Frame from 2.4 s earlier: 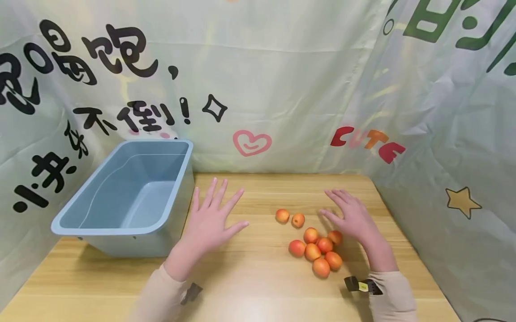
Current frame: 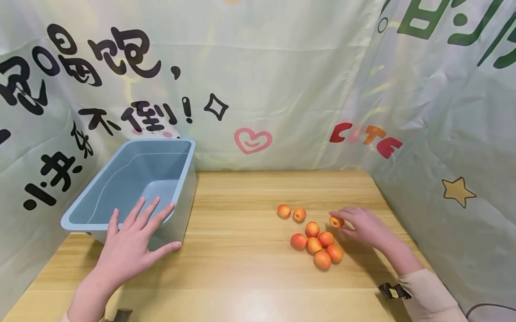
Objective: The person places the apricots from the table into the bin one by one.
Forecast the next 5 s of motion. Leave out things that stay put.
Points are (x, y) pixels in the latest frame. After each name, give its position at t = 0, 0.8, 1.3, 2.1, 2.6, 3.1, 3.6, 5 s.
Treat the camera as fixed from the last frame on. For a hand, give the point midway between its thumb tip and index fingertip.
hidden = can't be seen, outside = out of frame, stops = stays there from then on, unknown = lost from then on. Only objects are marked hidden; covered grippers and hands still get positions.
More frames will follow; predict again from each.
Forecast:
small orange apricot: (336, 221) (315, 199) (302, 193) (283, 187) (270, 187) (256, 189) (241, 188) (192, 179)
right hand: (340, 223) (319, 202) (305, 196) (286, 189) (273, 189) (259, 190) (243, 190) (192, 180)

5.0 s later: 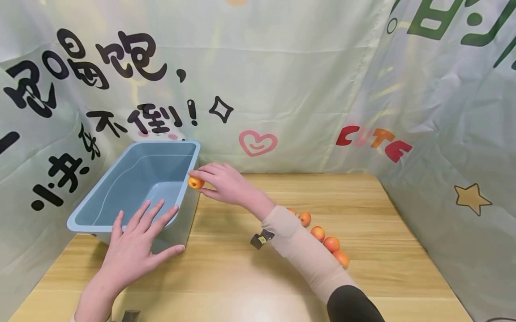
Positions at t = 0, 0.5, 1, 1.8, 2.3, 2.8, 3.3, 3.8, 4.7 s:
small orange apricot: (196, 182) (181, 180) (173, 193) hidden hidden hidden hidden hidden hidden
right hand: (196, 183) (181, 182) (177, 181) (187, 187) (202, 192) (226, 192) (248, 192) (268, 192) (287, 213)

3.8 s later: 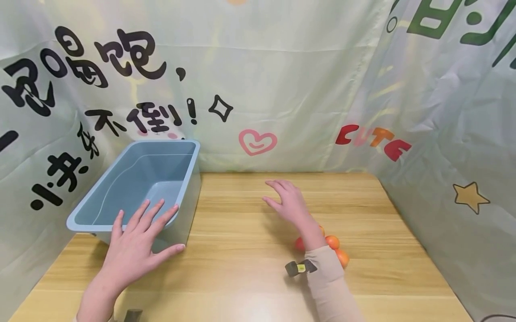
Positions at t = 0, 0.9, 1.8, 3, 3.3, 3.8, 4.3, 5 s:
small orange apricot: hidden (287, 213) (283, 206) (252, 199) (243, 199) (230, 192) (216, 185) (195, 182)
right hand: (268, 191) (287, 212) (283, 206) (251, 200) (243, 200) (228, 194) (214, 187) (192, 184)

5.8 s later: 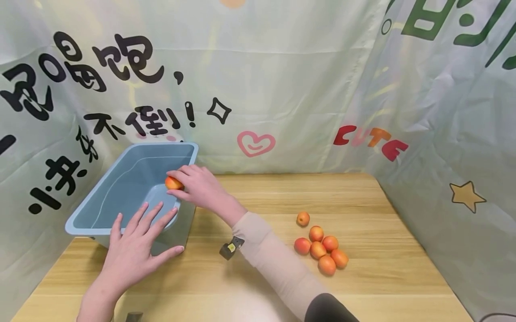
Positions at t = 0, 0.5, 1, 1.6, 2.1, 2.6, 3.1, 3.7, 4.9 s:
right hand: (171, 185) (169, 186) (176, 185) (196, 190) (218, 194) (239, 196) (262, 199) (290, 203) (306, 218)

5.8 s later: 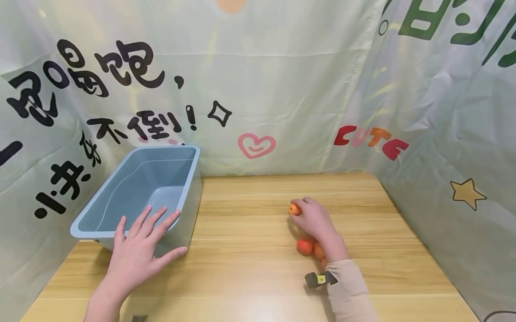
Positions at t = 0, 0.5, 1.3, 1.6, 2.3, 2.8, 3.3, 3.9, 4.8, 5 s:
small orange apricot: (295, 209) (283, 207) (262, 205) (254, 203) (233, 191) (219, 186) (204, 181) (186, 178) (174, 185) (174, 199)
right hand: (294, 210) (282, 209) (260, 208) (252, 204) (231, 194) (215, 188) (201, 181) (183, 177) (173, 185) (173, 185)

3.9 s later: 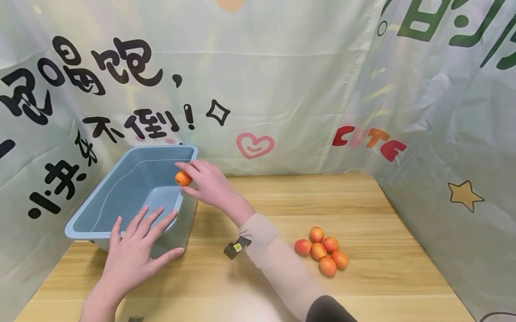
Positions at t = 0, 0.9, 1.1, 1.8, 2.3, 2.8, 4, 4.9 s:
small orange apricot: (184, 178) (173, 185) (172, 199) (151, 193) stops
right hand: (181, 177) (171, 185) (171, 185) (179, 186) (191, 188) (207, 192) (249, 206) (269, 221)

